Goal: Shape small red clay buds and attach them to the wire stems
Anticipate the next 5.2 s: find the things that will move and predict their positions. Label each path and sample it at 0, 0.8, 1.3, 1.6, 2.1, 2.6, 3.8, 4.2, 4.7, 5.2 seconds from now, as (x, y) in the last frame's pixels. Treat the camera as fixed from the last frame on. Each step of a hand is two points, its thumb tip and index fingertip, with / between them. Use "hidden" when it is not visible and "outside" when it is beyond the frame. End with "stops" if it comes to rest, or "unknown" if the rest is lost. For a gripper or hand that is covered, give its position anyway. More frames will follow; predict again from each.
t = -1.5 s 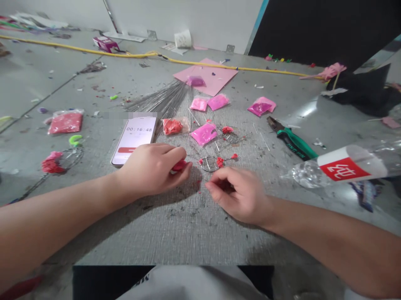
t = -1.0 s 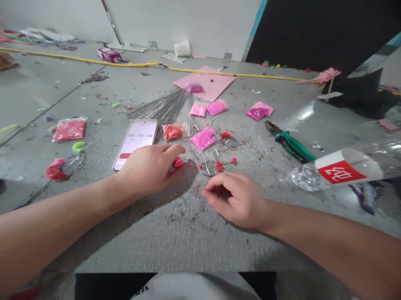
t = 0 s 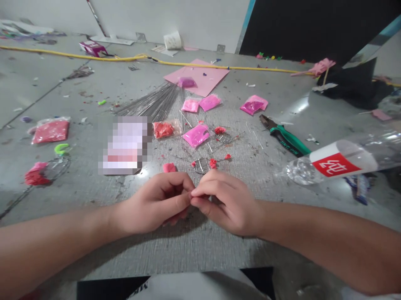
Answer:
left hand: (198, 194)/(190, 205) (196, 202)/(189, 201) (192, 206)/(187, 204) (194, 201)/(184, 203) (187, 203)/(176, 207) (183, 185)/(183, 194) (192, 199)/(200, 198) (193, 198)/(201, 200) (194, 190)/(196, 196) (194, 193)/(198, 191)
right hand: (195, 205)/(193, 200) (196, 201)/(190, 200) (193, 207)/(190, 201) (192, 204)/(190, 200) (187, 214)/(191, 201) (197, 195)/(204, 179) (206, 170)/(210, 181) (206, 170)/(209, 182) (206, 170)/(210, 181) (210, 169)/(214, 180)

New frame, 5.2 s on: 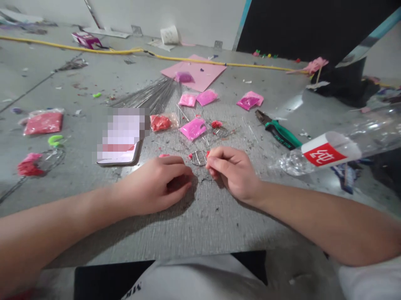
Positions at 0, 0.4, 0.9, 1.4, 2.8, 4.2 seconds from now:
left hand: (189, 184)/(194, 183) (187, 188)/(192, 185) (187, 189)/(192, 192) (186, 189)/(189, 192) (195, 168)/(190, 174) (201, 173)/(194, 174)
right hand: (205, 159)/(209, 170) (208, 159)/(212, 172) (205, 160)/(210, 172) (204, 161)/(208, 172) (195, 179)/(198, 188) (195, 179)/(195, 188)

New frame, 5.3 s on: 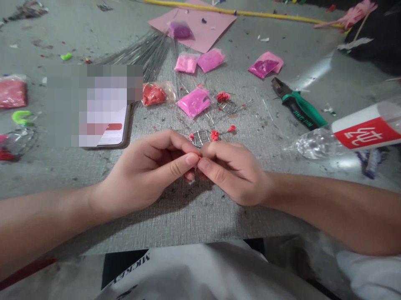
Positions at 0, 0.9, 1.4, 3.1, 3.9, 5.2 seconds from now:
pinkish-red clay lump: hidden hidden hidden hidden (165, 140) (185, 156)
tiny red clay bud: (200, 157) (201, 166) (200, 164) (192, 163) hidden hidden
right hand: (198, 171)/(201, 181) (198, 179)/(207, 187) (197, 177)/(204, 174) (199, 168)/(194, 170) (199, 181)/(186, 181) (198, 164)/(197, 161)

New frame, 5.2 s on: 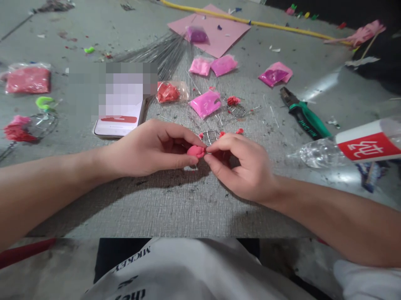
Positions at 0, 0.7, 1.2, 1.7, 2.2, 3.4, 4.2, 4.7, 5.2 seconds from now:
pinkish-red clay lump: (196, 152) (197, 155) (194, 152) (200, 148) (196, 154) (198, 160) (202, 155) (200, 142) (203, 158)
left hand: (199, 163)/(205, 155) (199, 160)/(203, 158) (200, 160)/(200, 153) (200, 158)/(209, 143) (206, 159)/(194, 156) (198, 176)/(211, 164) unknown
right hand: (206, 161)/(206, 157) (206, 161)/(204, 159) (204, 160)/(202, 156) (213, 153)/(209, 150) (198, 168)/(200, 156) (205, 163)/(209, 173) (203, 163)/(201, 157) (208, 158)/(201, 147) (201, 165)/(202, 154)

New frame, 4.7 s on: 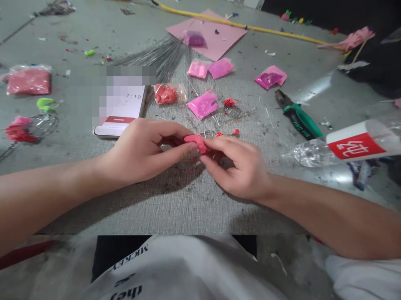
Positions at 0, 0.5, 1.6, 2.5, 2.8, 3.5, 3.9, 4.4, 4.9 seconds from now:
pinkish-red clay lump: (197, 142) (200, 157) (195, 150) (174, 133) (170, 126) stops
right hand: (205, 157)/(198, 147) (198, 164)/(199, 154) (206, 153)/(203, 152) (205, 160)/(208, 163) (201, 159)/(202, 159) (197, 163)/(194, 159) (202, 161)/(193, 157) (213, 149)/(202, 144) (226, 182)/(229, 188)

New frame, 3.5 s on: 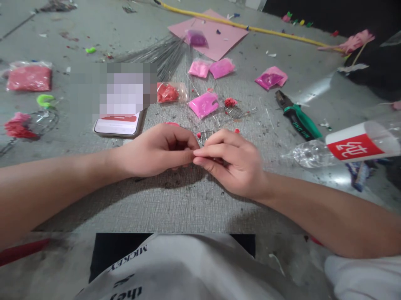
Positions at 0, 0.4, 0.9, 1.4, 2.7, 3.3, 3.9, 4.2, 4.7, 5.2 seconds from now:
tiny red clay bud: hidden hidden (203, 137) hidden hidden (191, 146) (189, 149) (188, 150) stops
left hand: (196, 160)/(194, 164) (198, 156)/(194, 161) (199, 149)/(195, 155) (197, 152)/(191, 159) (196, 153)/(192, 159) (194, 151)/(189, 158) (191, 154)/(187, 160) (191, 153)/(187, 160) (188, 152)/(184, 158) (186, 149)/(181, 158)
right hand: (197, 162)/(194, 158) (202, 160)/(193, 155) (214, 148)/(202, 143) (225, 181)/(228, 188) (194, 157)/(200, 161) (192, 153)/(191, 153) (190, 158)/(187, 153) (193, 158)/(187, 152) (189, 156)/(188, 153) (188, 157)/(191, 149)

